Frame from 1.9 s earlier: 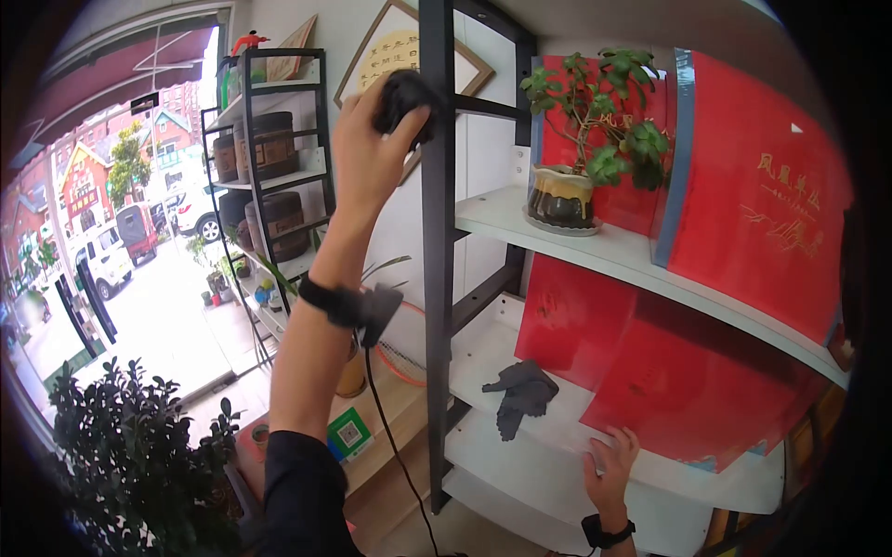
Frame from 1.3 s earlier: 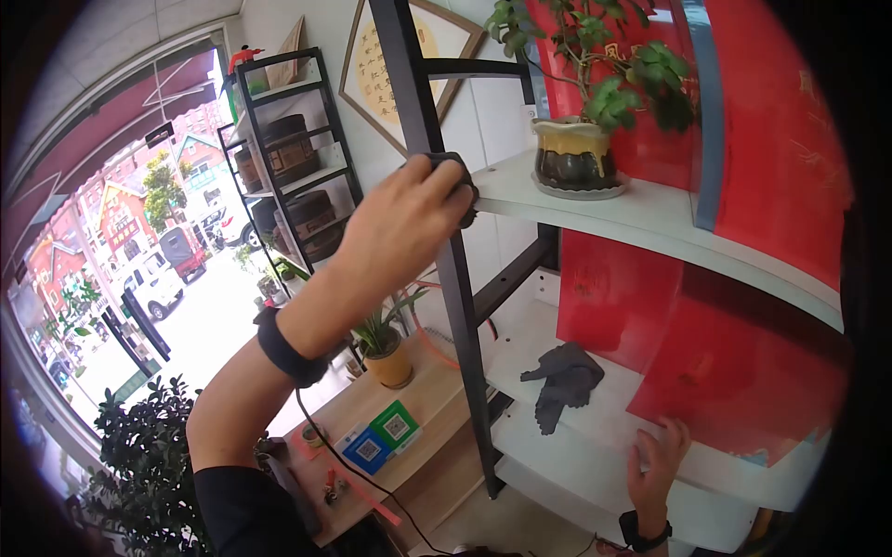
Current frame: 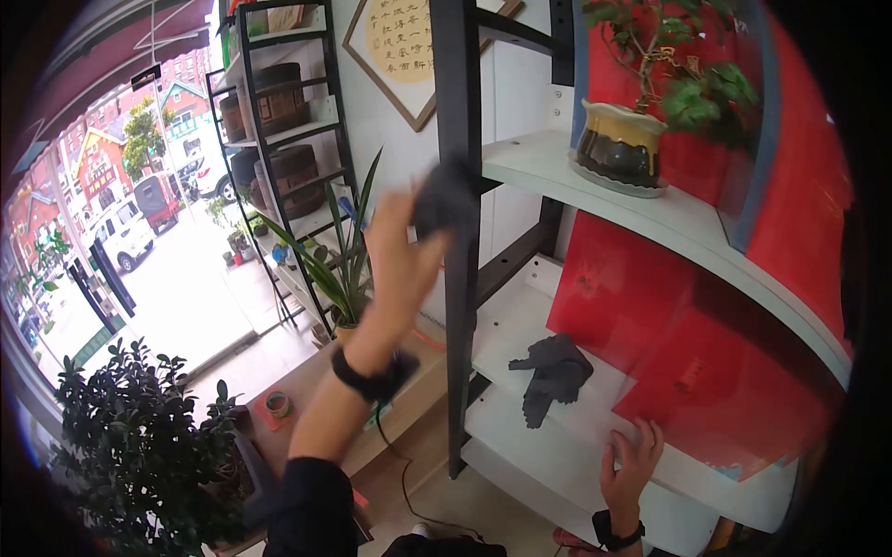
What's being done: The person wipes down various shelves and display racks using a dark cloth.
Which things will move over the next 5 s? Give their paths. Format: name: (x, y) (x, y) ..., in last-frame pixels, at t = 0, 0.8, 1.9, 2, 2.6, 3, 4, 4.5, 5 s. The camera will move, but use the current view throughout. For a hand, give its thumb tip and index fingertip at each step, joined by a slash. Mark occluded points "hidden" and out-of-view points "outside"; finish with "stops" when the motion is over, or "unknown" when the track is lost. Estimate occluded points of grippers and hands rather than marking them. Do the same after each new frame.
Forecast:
dark gray cleaning cloth: (446, 198) (453, 326) (489, 328) (489, 337) (447, 299) (442, 423) (456, 401) (443, 456) (460, 434)
left hand: (444, 228)/(429, 184) (452, 339)/(437, 306) (474, 351)/(481, 318) (475, 359)/(483, 328) (455, 318)/(441, 299) (450, 426)/(443, 423) (461, 411)/(438, 394) (449, 454)/(449, 455) (462, 444)/(445, 431)
right hand: (614, 452)/(618, 439) (610, 444)/(611, 428) (609, 445)/(609, 431) (609, 445)/(610, 430) (606, 447)/(610, 431) (601, 446)/(606, 430) (602, 443)/(616, 425) (621, 453)/(628, 432) (564, 457)/(569, 441)

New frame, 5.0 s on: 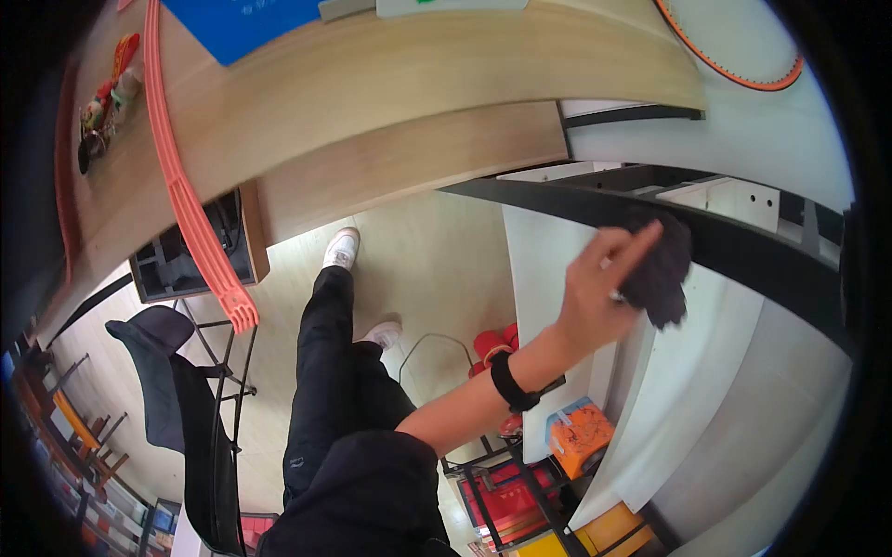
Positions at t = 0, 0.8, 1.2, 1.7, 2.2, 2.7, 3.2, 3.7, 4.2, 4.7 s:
dark gray cleaning cloth: (658, 265) (463, 194) (490, 198) (538, 198) (527, 324) (548, 298) (558, 261) (566, 227) (572, 195) (662, 165)
left hand: (624, 271)/(636, 216) (470, 195)/(471, 196) (502, 198)/(501, 198) (551, 217)/(544, 212) (521, 336)/(520, 308) (522, 343)/(542, 309) (418, 365)/(417, 335) (420, 363)/(418, 336) (400, 377)/(400, 353) (387, 375)/(386, 352)

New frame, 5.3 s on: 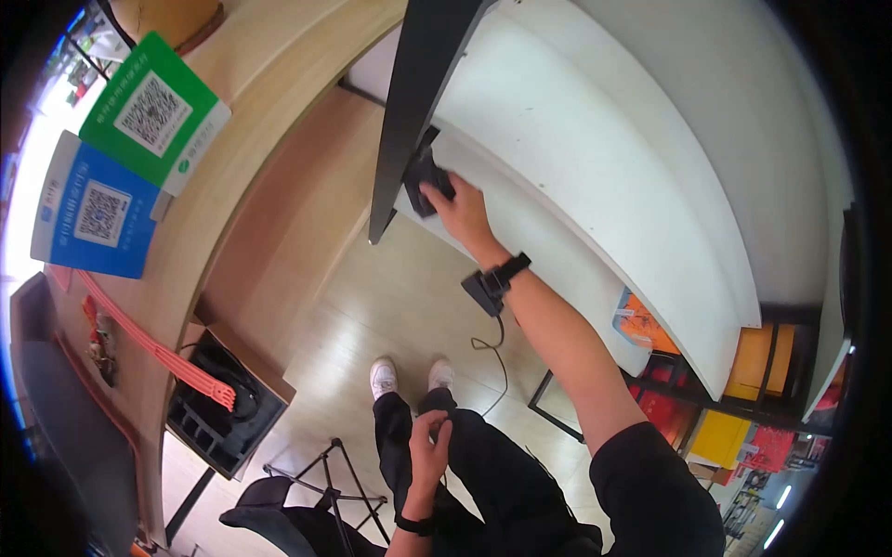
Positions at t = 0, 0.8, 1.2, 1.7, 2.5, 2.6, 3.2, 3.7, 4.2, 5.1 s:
dark gray cleaning cloth: (428, 182) (551, 111) (458, 58) (594, 129) (481, 72) (464, 57) (496, 139) (642, 282) (705, 367) (633, 489)
left hand: (448, 425)/(443, 416) (434, 442)/(434, 429) (427, 451)/(427, 438) (415, 449)/(415, 435) (412, 448)/(413, 436) (414, 448)/(414, 437) (400, 455)/(401, 441) (390, 445)/(392, 430) (519, 437)/(517, 423) (777, 446)/(775, 442)
right hand: (424, 195)/(431, 185) (550, 125)/(561, 96) (450, 54)/(462, 42) (594, 133)/(592, 131) (491, 79)/(494, 55) (464, 61)/(468, 38) (515, 163)/(509, 137) (633, 311)/(651, 278) (697, 382)/(706, 372) (643, 488)/(630, 478)

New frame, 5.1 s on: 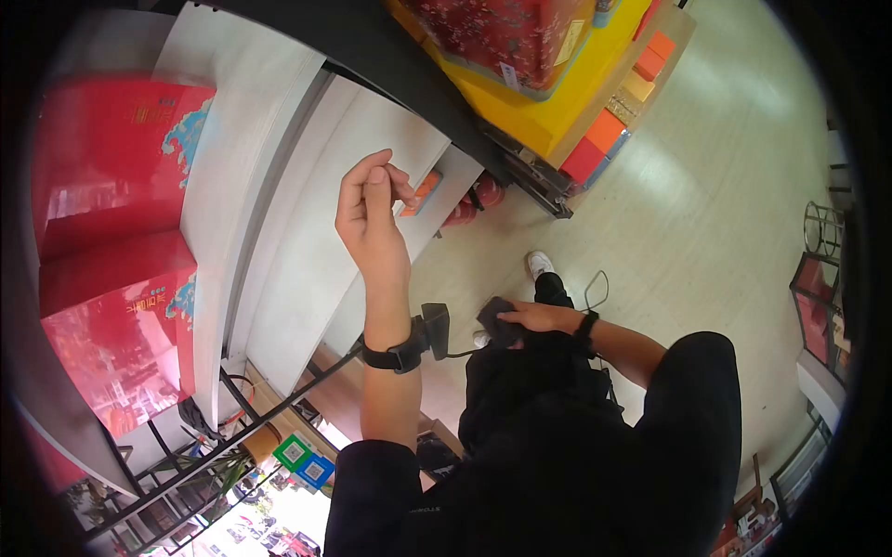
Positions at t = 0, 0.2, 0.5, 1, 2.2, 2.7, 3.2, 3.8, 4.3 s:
dark gray cleaning cloth: (499, 320) (548, 291) (450, 329) (420, 291) (336, 111) (343, 104) (386, 130) (394, 133) (434, 159)
left hand: (380, 172)/(390, 155) (377, 184)/(387, 166) (330, 275)/(336, 260) (426, 321)/(385, 292) (317, 107)/(323, 109) (349, 109)/(325, 110) (395, 137)/(382, 132) (400, 132)/(388, 132) (441, 159)/(424, 158)
right hand: (501, 313)/(498, 307) (548, 288)/(537, 292) (457, 326)/(444, 319) (446, 321)/(439, 282) (182, 13)/outside (179, 21)/outside (173, 30)/outside (178, 25)/outside (179, 26)/outside

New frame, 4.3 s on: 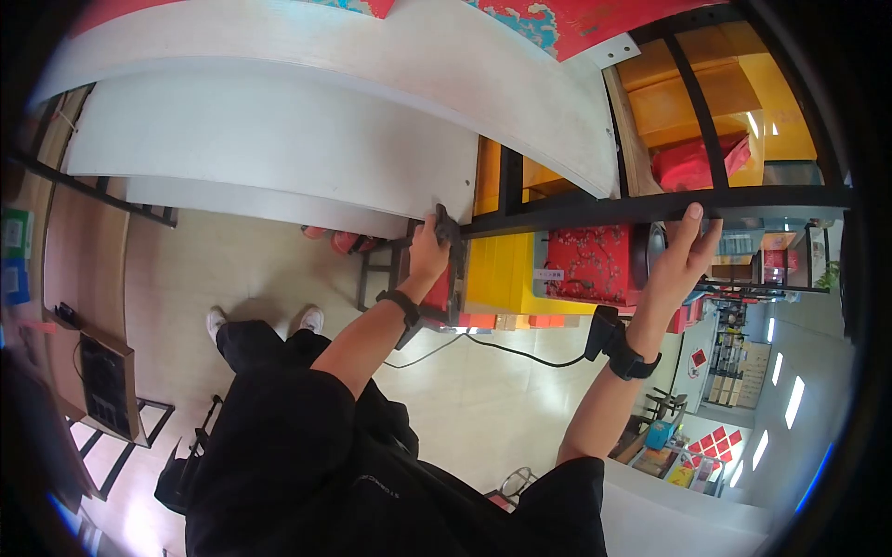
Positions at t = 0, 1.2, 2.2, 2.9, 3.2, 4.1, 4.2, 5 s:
dark gray cleaning cloth: (445, 227) (653, 316) (541, 260) (726, 226) (651, 237) (496, 253) (487, 253) (418, 263)
left hand: (449, 234)/(439, 216) (592, 353)/(640, 321) (423, 313)/(430, 249) (300, 289)/(282, 242) (286, 276)/(283, 270) (232, 278)/(238, 265) (225, 277)/(233, 263) (286, 280)/(292, 279)
right hand: (698, 207)/(707, 197) (647, 334)/(657, 311) (545, 278)/(552, 260) (712, 241)/(736, 239) (638, 248)/(663, 241) (483, 243)/(498, 245) (472, 243)/(490, 247) (413, 262)/(421, 257)

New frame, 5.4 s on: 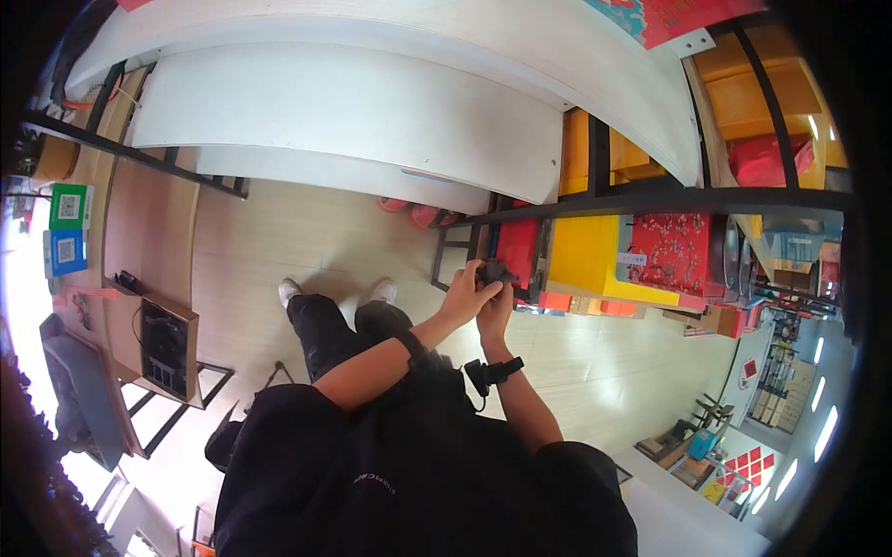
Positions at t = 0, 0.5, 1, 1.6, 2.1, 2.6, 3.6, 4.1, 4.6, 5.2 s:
dark gray cleaning cloth: (493, 274) (465, 244) (481, 223) (498, 199) (476, 198) (504, 172) (497, 203) (476, 217) (513, 220) (517, 214)
left hand: (496, 286)/(480, 263) (463, 244)/(459, 235) (486, 183)/(489, 173) (496, 197)/(502, 187) (473, 194)/(481, 184) (516, 171)/(516, 162) (502, 196)/(500, 190) (472, 217)/(471, 213) (513, 218)/(507, 210) (521, 215)/(510, 205)
right hand: (482, 282)/(488, 273) (502, 283)/(491, 271) (445, 355)/(446, 346) (412, 346)/(414, 338) (416, 319)/(419, 310) (392, 325)/(392, 318) (394, 328)/(394, 320) (399, 347)/(399, 338) stops

